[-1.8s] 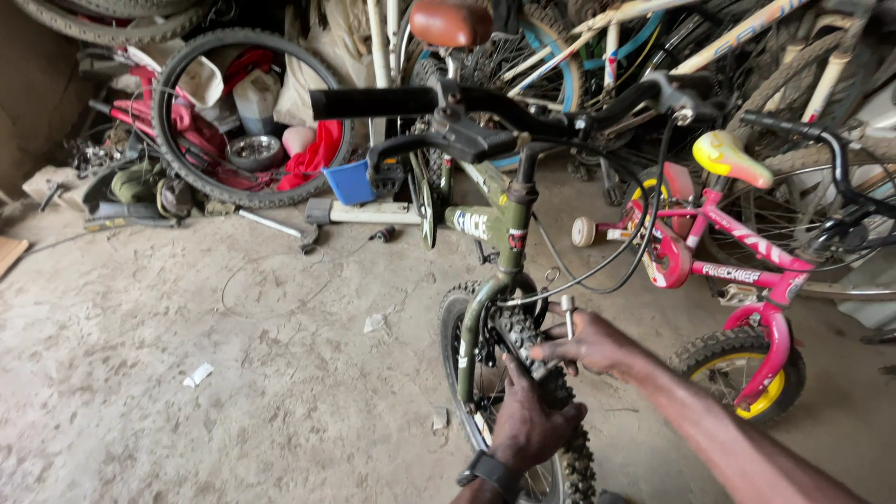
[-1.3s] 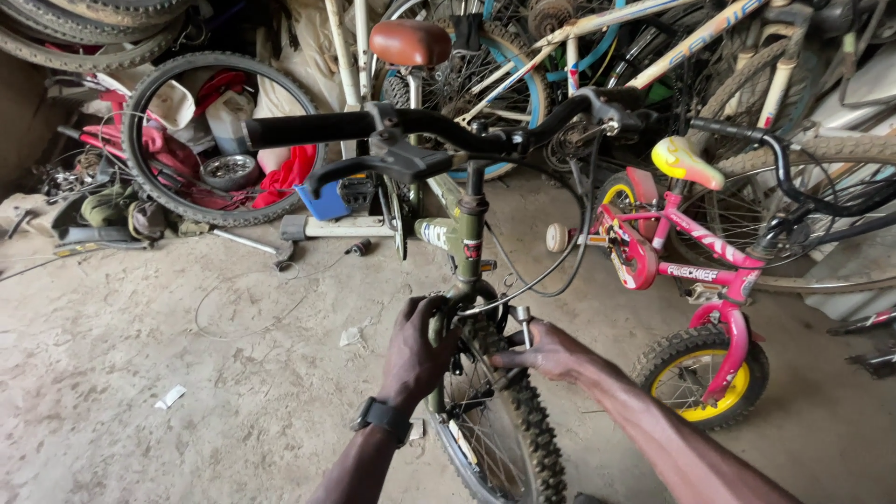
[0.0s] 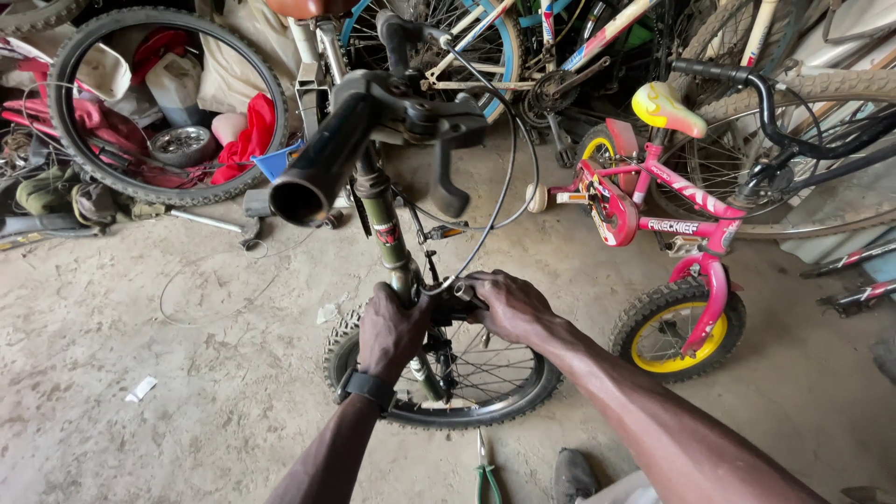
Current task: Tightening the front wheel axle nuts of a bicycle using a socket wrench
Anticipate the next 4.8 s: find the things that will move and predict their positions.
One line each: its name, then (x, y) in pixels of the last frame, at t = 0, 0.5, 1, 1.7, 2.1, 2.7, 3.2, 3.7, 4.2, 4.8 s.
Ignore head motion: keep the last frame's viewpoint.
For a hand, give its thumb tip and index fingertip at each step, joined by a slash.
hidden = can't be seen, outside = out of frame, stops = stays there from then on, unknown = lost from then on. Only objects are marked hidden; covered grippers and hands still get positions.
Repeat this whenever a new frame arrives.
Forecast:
three-way metal socket wrench: (469, 298) (499, 283) (489, 332) (482, 347) (489, 344) (490, 359) (491, 347) (486, 340) (461, 376) (451, 389)
left hand: (431, 290)/(399, 307) (432, 302)/(405, 314) (417, 321)/(409, 310) (426, 329)/(409, 318) (431, 333)/(425, 327) (426, 349)/(423, 327) (416, 345)/(420, 332) (404, 310)/(430, 319) (409, 306)/(431, 317) (416, 313)/(445, 317)
right hand: (465, 316)/(466, 300) (481, 278)/(479, 288) (477, 321)/(464, 318) (468, 335)/(454, 329) (473, 340)/(458, 331) (484, 348)/(473, 342) (484, 342)/(468, 333) (472, 336)/(455, 319) (451, 366)/(443, 345) (443, 370)/(449, 354)

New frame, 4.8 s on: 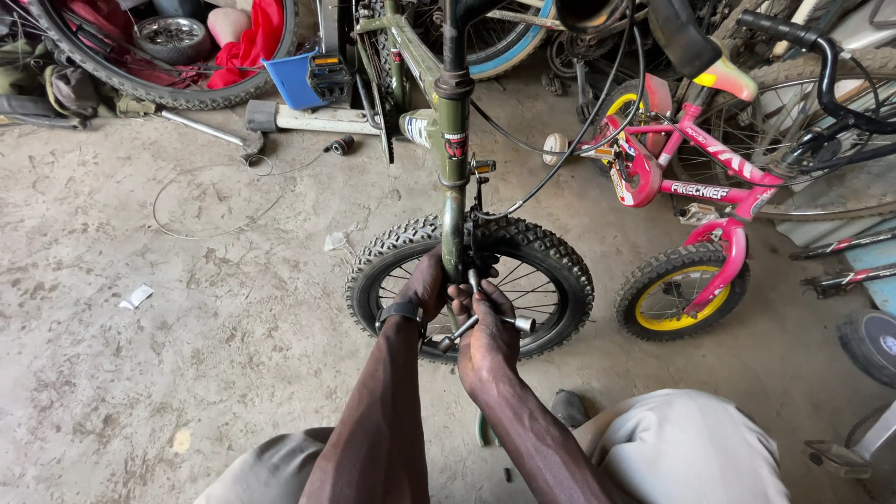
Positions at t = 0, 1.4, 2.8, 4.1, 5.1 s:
olive green bicycle: (454, 168) (457, 170) (453, 174) (448, 174) (411, 175)
three-way metal socket wrench: (483, 314) (475, 312) (473, 310) (492, 296) (468, 298)
left hand: (456, 240)/(481, 248) (467, 262)/(484, 260) (466, 252)/(480, 260) (458, 246)/(480, 259) (444, 297)/(436, 280)
right hand: (478, 295)/(484, 282) (478, 308)/(492, 294) (467, 309)/(488, 275) (485, 290)/(476, 287) (462, 283)/(455, 291)

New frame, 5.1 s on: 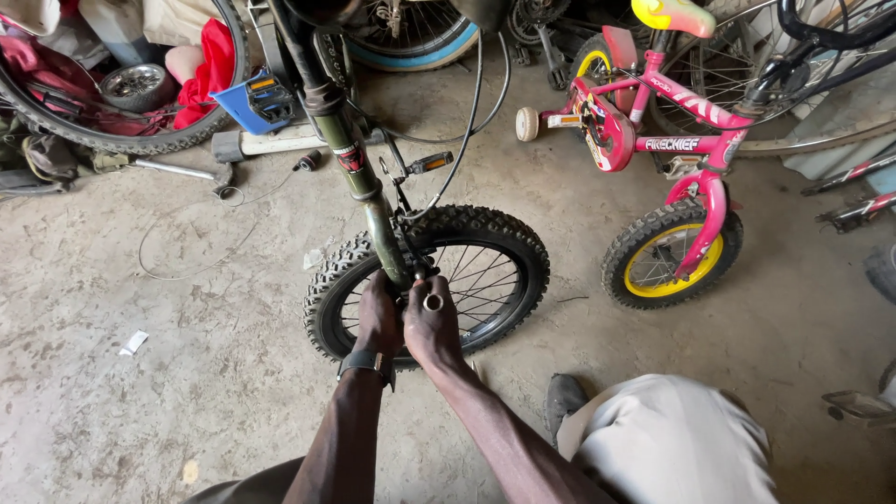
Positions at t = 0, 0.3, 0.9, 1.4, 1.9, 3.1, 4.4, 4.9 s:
olive green bicycle: (361, 179) (362, 178) (376, 177) stops
three-way metal socket wrench: (428, 298) (406, 314) (424, 316) (421, 316) (417, 314) (429, 304) (440, 300) (437, 299)
left hand: (417, 298)/(405, 281) (416, 301)/(401, 279) (409, 256)/(419, 265) (409, 260)/(420, 271) (401, 255)/(416, 271) (410, 272)/(423, 269) (413, 248)/(430, 258) (411, 254)/(434, 256)
right hand: (418, 284)/(415, 293) (420, 296)/(431, 285) (427, 303)/(436, 288) (429, 297)/(436, 297) (425, 292)/(432, 295) (429, 286)/(427, 288) (433, 281)/(427, 294) (429, 282)/(420, 299)

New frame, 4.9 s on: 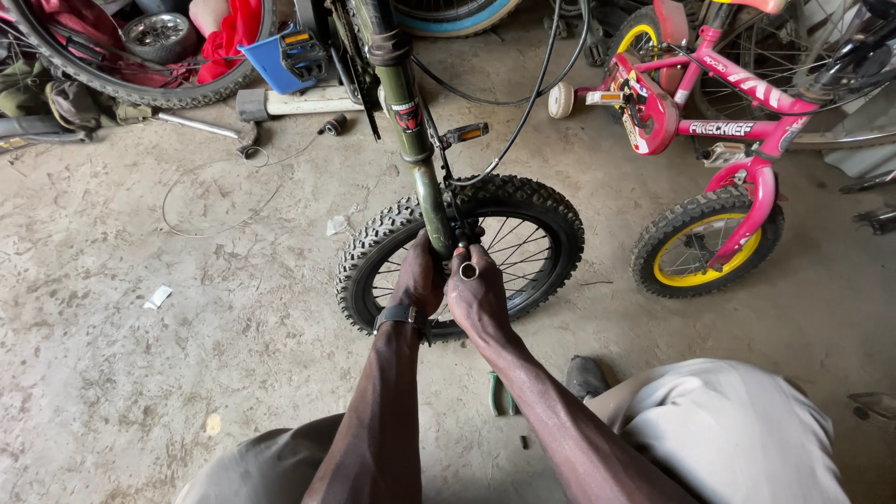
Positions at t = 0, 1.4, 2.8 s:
three-way metal socket wrench: (468, 269) (479, 274) (485, 276)

